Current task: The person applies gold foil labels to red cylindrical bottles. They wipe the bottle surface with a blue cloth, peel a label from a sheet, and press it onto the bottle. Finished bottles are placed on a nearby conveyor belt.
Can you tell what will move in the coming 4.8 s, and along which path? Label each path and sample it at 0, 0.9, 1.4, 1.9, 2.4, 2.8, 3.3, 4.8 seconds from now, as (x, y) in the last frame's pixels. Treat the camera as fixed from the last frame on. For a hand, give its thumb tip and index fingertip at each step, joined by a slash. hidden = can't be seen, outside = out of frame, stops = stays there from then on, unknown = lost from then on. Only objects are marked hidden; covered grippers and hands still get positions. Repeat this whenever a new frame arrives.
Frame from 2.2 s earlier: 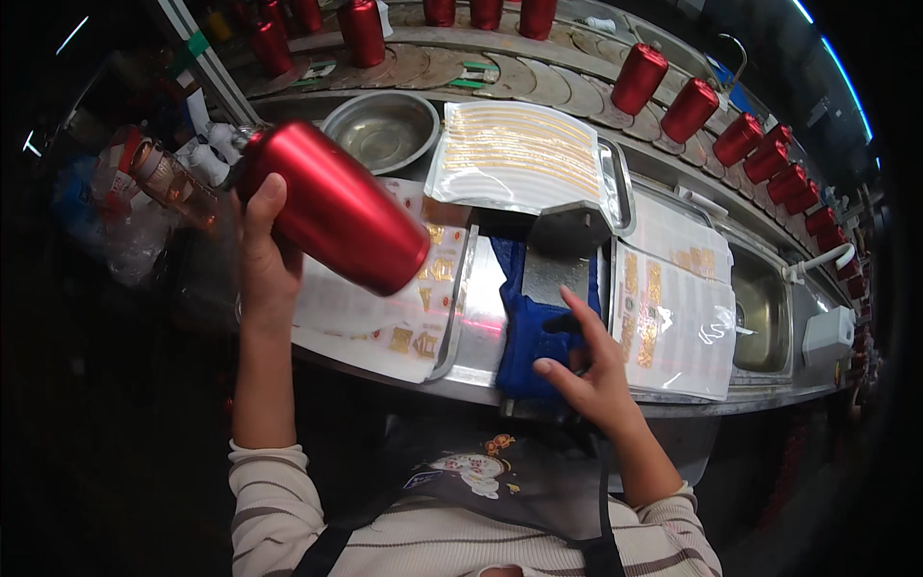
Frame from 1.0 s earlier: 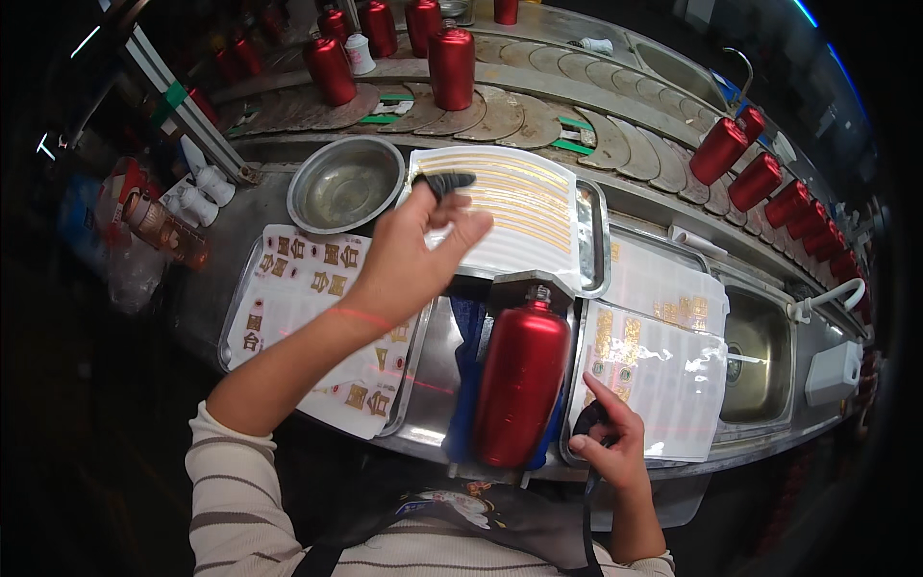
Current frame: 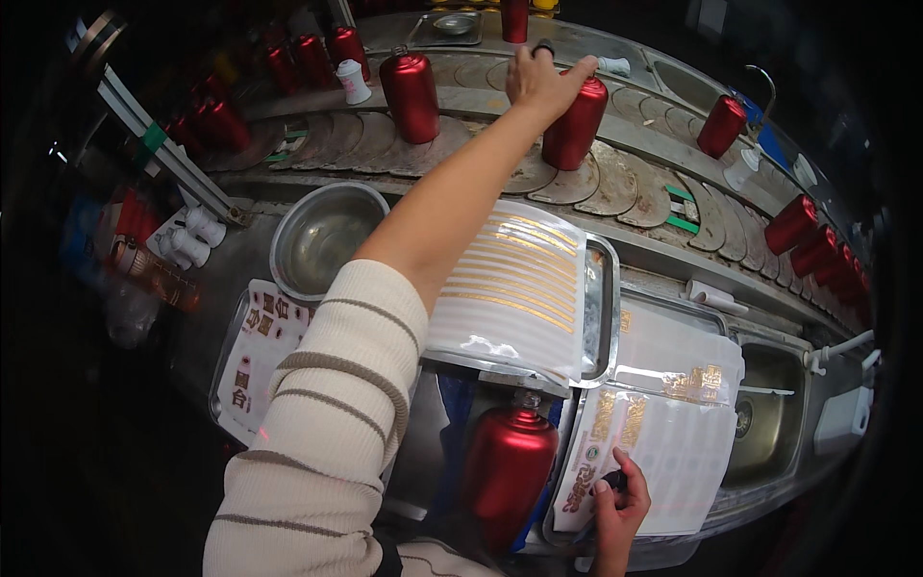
red bottle: (221, 124) (221, 124) (270, 124) (315, 117) (313, 121) (200, 241) stops
red bottle: hidden hidden hidden (185, 147) (185, 147) (185, 147) (185, 147) (282, 211)
left hand: (581, 65)/(533, 52) (514, 68)/(475, 68) (306, 82)/(274, 91) (345, 64)/(339, 78) (313, 73)/(319, 81) (191, 192)/(196, 198) (320, 87)/(315, 87) (230, 140)/(246, 141)
right hand: (600, 483)/(619, 449) (601, 486)/(611, 454) (621, 467)/(636, 440) (627, 476)/(643, 450) (625, 471)/(639, 445) (621, 455)/(634, 424) (613, 463)/(627, 436) (641, 468)/(651, 443)

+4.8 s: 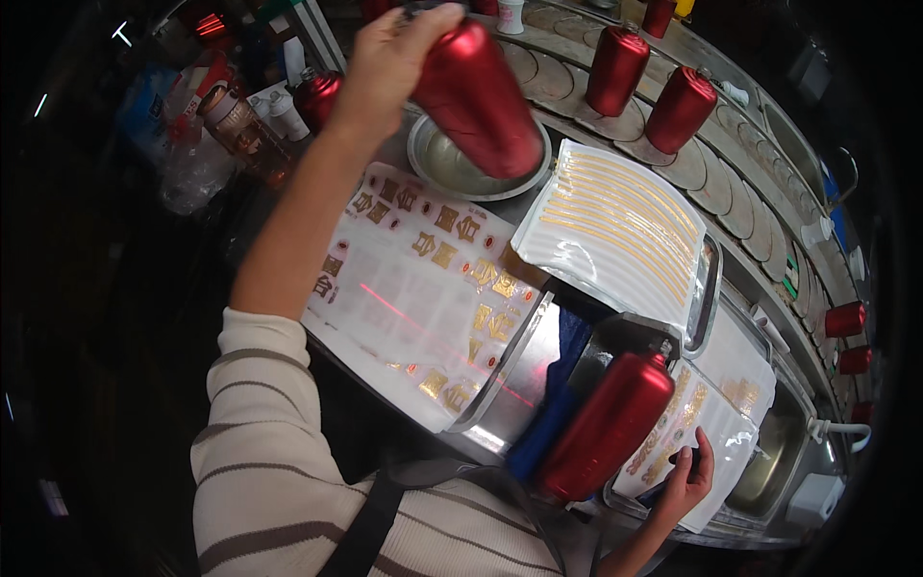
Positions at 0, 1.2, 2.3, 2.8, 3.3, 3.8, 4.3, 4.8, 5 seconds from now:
red bottle: (473, 98) (268, 182) stops
gold foil label strip: hidden hidden (612, 503) (582, 487) (582, 486) (582, 485) (580, 483) (577, 479) (577, 473)
left hand: (456, 8)/(463, 17) (537, 203)/(505, 180) (594, 485)/(619, 452) (556, 472)/(570, 442) (557, 472)/(573, 440) (558, 471)/(573, 439) (565, 477)/(571, 422) (544, 505)/(558, 474) (539, 497)/(543, 468)
right hand: (684, 450)/(696, 430) (652, 458)/(669, 435) (639, 513)/(641, 513) (606, 495)/(606, 501) (603, 494)/(605, 500) (604, 494)/(606, 499) (591, 485)/(596, 491) (584, 477)/(595, 485) (586, 477)/(596, 486)

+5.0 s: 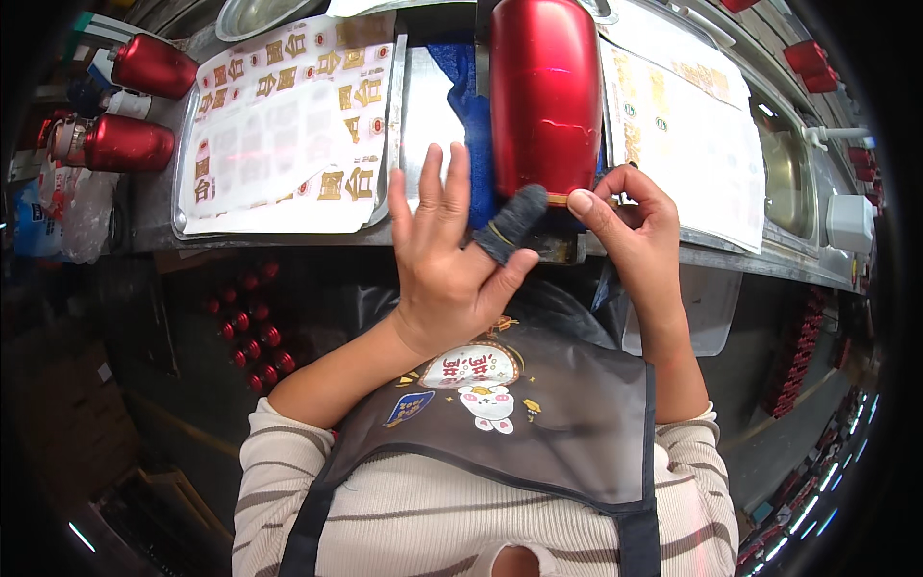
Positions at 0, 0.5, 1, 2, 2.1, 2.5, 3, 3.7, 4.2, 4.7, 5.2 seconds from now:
gold foil label strip: (555, 199) (556, 198) (553, 199) (546, 199) (555, 202) (546, 203) (548, 204) (551, 206) (535, 199) (550, 207) (541, 203)
left hand: (529, 254)/(512, 216) (509, 249)/(486, 222) (554, 201)/(583, 167) (543, 210)/(579, 173) (529, 205)/(552, 144) (500, 243)/(495, 200) (551, 207)/(567, 180) (495, 234)/(509, 192) (521, 210)/(510, 133) (500, 231)/(510, 197) (533, 211)/(527, 138)
right hand: (568, 195)/(594, 210) (587, 204)/(592, 209) (594, 206)/(598, 212) (593, 207)/(593, 211) (587, 205)/(592, 211) (591, 206)/(595, 212) (592, 203)/(591, 207) (591, 208)/(594, 213) (570, 206)/(578, 211) (587, 208)/(591, 216) (580, 208)/(584, 212)

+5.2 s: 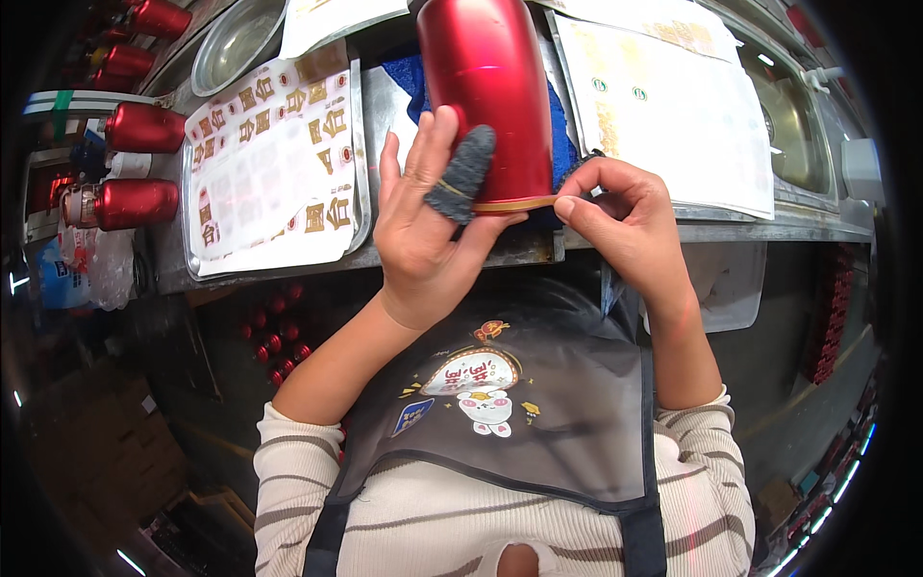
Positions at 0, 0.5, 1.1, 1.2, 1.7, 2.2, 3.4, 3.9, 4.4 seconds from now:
gold foil label strip: (516, 205) (520, 207) (546, 199) (507, 202) (509, 207) (532, 201) (513, 210) (524, 203) (527, 200)
left hand: (512, 213)/(486, 142) (475, 242)/(461, 202) (485, 235)/(508, 202) (497, 232)/(521, 205) (478, 243)/(452, 191) (483, 242)/(477, 211) (468, 241)/(455, 212) (460, 241)/(462, 208) (468, 237)/(470, 203)
right hand: (559, 204)/(565, 206) (571, 203)/(581, 210) (576, 200)/(577, 204) (574, 199)/(575, 203) (558, 207)/(567, 195) (503, 205)/(563, 176) (478, 209)/(545, 146) (496, 203)/(540, 149) (523, 191)/(547, 153)

